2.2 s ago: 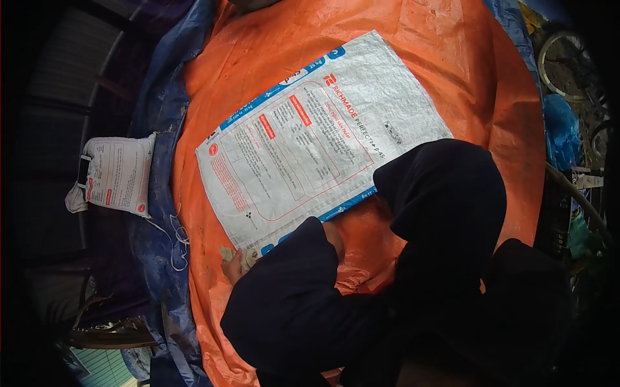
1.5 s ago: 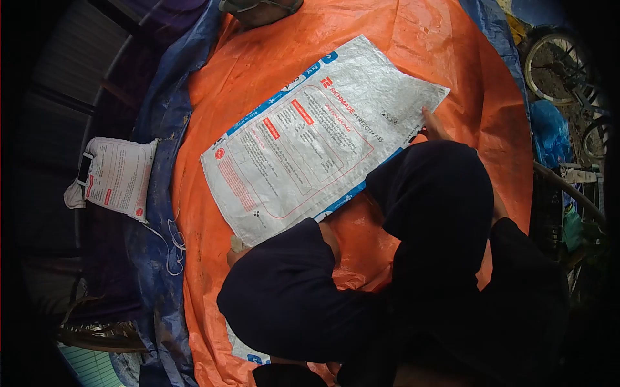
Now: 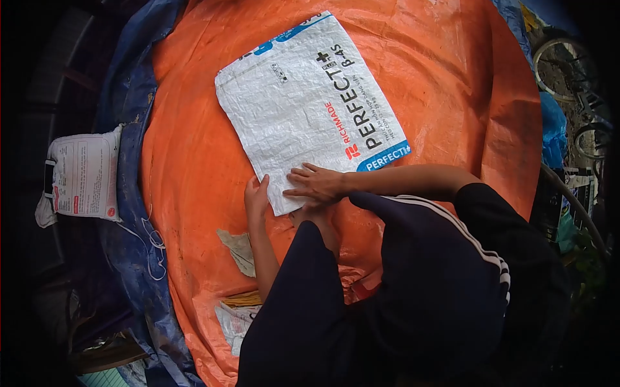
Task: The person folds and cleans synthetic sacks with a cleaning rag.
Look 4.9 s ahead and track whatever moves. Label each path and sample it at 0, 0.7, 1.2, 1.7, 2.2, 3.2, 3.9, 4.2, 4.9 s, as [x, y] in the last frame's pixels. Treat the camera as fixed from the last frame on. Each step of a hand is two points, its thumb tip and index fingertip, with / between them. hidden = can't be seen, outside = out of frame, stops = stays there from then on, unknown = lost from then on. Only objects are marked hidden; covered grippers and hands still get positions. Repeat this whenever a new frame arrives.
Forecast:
white printed woven sack: [310, 114] [318, 131] [309, 135] [312, 141] [318, 131] [336, 132] [329, 132] [332, 131] [326, 133]
left hand: [262, 175]/[260, 177] [292, 195]/[287, 202] [281, 200]/[277, 206] [287, 204]/[282, 209] [282, 209]/[269, 202] [231, 221]/[242, 202] [255, 149]/[256, 161] [258, 147]/[255, 159] [261, 144]/[258, 155]
right hand: [306, 206]/[284, 192] [283, 144]/[261, 115] [262, 126]/[249, 102] [247, 137]/[232, 115] [363, 87]/[350, 78] [394, 117]/[380, 120] [393, 119]/[395, 124] [395, 110]/[402, 99] [357, 103]/[367, 75]

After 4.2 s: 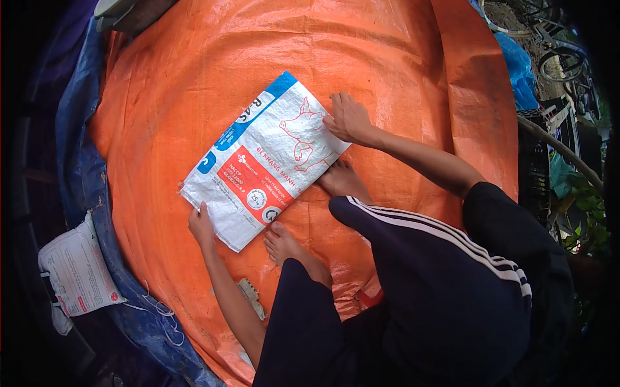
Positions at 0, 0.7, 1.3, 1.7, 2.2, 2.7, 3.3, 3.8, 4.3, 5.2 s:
left hand: [202, 202]/[205, 212] [204, 198]/[206, 207] [217, 185]/[192, 186] [264, 159]/[245, 143] [265, 158]/[244, 142] [270, 154]/[253, 134] [293, 149]/[266, 131] unknown
right hand: [328, 116]/[333, 100] [283, 123]/[285, 87] [282, 122]/[284, 82] stops

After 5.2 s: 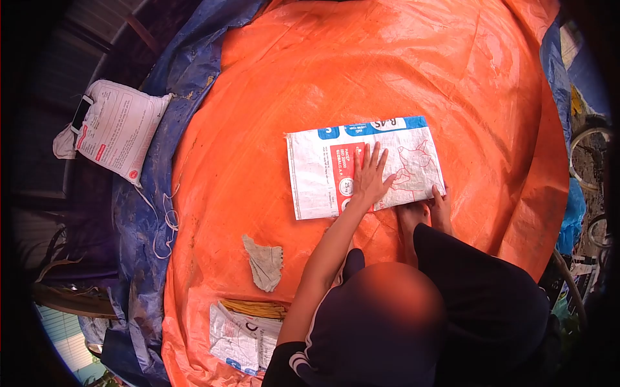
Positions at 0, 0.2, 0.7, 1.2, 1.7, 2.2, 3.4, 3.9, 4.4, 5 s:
white printed woven sack: [363, 167] [363, 167] [364, 167] [363, 168] [363, 167] [367, 167] [331, 162] [330, 173] stops
right hand: [436, 185]/[435, 179] [439, 190]/[441, 184] [440, 192]/[442, 188] [438, 196]/[440, 199] [443, 188]/[439, 185] [425, 181]/[415, 178] [348, 212]/[340, 183] [330, 219]/[316, 199] [333, 224]/[316, 208] [335, 222]/[317, 207]

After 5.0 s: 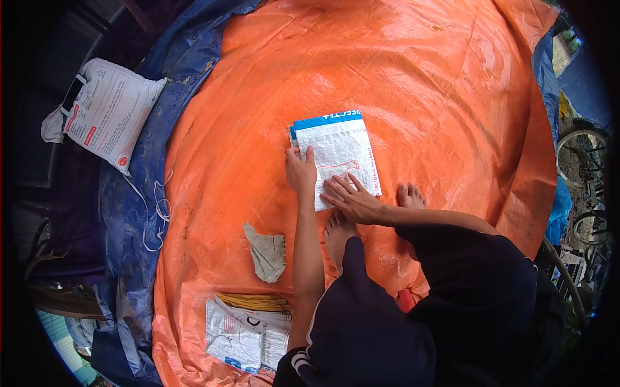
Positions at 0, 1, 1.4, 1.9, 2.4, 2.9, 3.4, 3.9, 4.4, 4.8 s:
white printed woven sack: [335, 158] [336, 159] [336, 158] [336, 159] [335, 158] [336, 158] [339, 157] [325, 137] [339, 163] [340, 167]
left hand: [308, 149]/[298, 152] [303, 154]/[298, 158] [300, 154]/[296, 151] [301, 155]/[296, 153] [301, 155]/[294, 150] [309, 147]/[291, 152] [314, 144]/[301, 143] [346, 143]/[349, 118] [373, 182]/[369, 159] [371, 180]/[369, 174]

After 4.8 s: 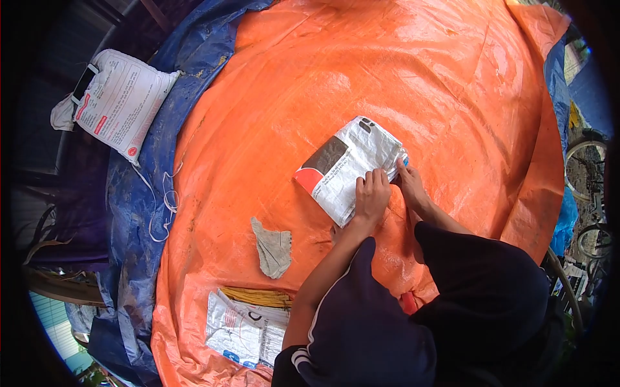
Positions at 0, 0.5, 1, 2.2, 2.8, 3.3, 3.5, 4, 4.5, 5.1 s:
white printed woven sack: [351, 166] [348, 163] [348, 163] [353, 159] [358, 157] stops
left hand: [380, 181]/[379, 174] [377, 177]/[377, 177] [380, 175]/[377, 173] [384, 185]/[382, 174] [379, 209]/[381, 188] [376, 207]/[380, 201] [376, 209]/[377, 204] [375, 206]/[376, 199] [365, 213]/[363, 200] [355, 218]/[346, 211]
right hand: [399, 160]/[388, 168] [390, 168]/[385, 166] [386, 174]/[379, 174] [384, 174]/[385, 166] [390, 168]/[391, 165] [392, 167]/[390, 165] [392, 170]/[387, 166] [386, 180]/[384, 169] [388, 176]/[385, 172] [389, 180]/[384, 180]

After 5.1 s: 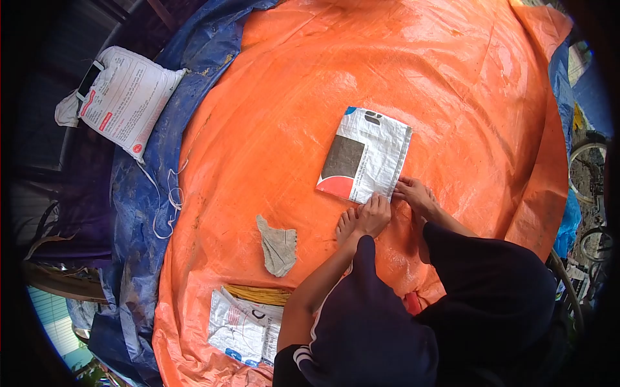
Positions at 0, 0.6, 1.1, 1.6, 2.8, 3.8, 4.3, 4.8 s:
white printed woven sack: [365, 156] [365, 156] [365, 156] [365, 155] [387, 179] [384, 181] [368, 180] [360, 182]
left hand: [361, 217]/[352, 211] [364, 217]/[353, 211] [384, 211]/[379, 200] [384, 212]/[383, 200] [400, 178]/[381, 175] [401, 177]/[368, 173] [366, 144]/[349, 155] [358, 148]/[343, 157]
right hand: [395, 180]/[390, 180] [392, 188]/[393, 178] [391, 187]/[395, 179] [393, 184]/[390, 178] [413, 177]/[421, 148] [421, 179]/[432, 167] [388, 152]/[400, 127] [365, 182]/[373, 151]

